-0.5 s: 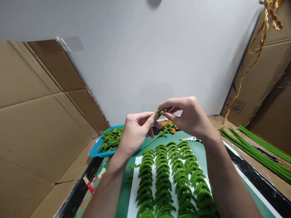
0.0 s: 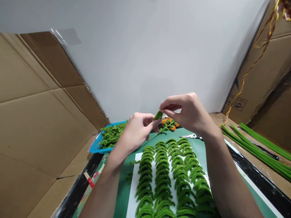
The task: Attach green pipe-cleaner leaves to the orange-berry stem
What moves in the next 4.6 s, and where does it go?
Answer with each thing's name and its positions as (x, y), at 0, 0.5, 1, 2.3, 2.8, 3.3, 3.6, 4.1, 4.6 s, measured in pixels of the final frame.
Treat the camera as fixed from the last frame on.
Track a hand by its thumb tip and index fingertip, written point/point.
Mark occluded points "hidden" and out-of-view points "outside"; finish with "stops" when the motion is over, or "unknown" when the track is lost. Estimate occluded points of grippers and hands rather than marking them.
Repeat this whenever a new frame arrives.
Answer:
green pipe-cleaner leaf: (159, 115) (161, 113) (156, 109) (163, 119) (162, 123) (187, 129) (187, 127) (181, 134) (180, 134)
left hand: (164, 120)/(159, 131) (161, 116)/(159, 124) (160, 112)/(157, 116) (166, 121)/(163, 121) (165, 124)/(166, 123) (148, 113)/(150, 113) (145, 113)/(147, 112) (139, 111)/(140, 110) (133, 109)/(134, 110)
right hand: (164, 110)/(161, 114) (168, 108)/(164, 109) (161, 105)/(156, 102) (168, 117)/(166, 117) (168, 123)/(166, 124) (189, 130)/(190, 129) (191, 128)/(190, 127) (185, 136)/(185, 133) (187, 133)/(185, 132)

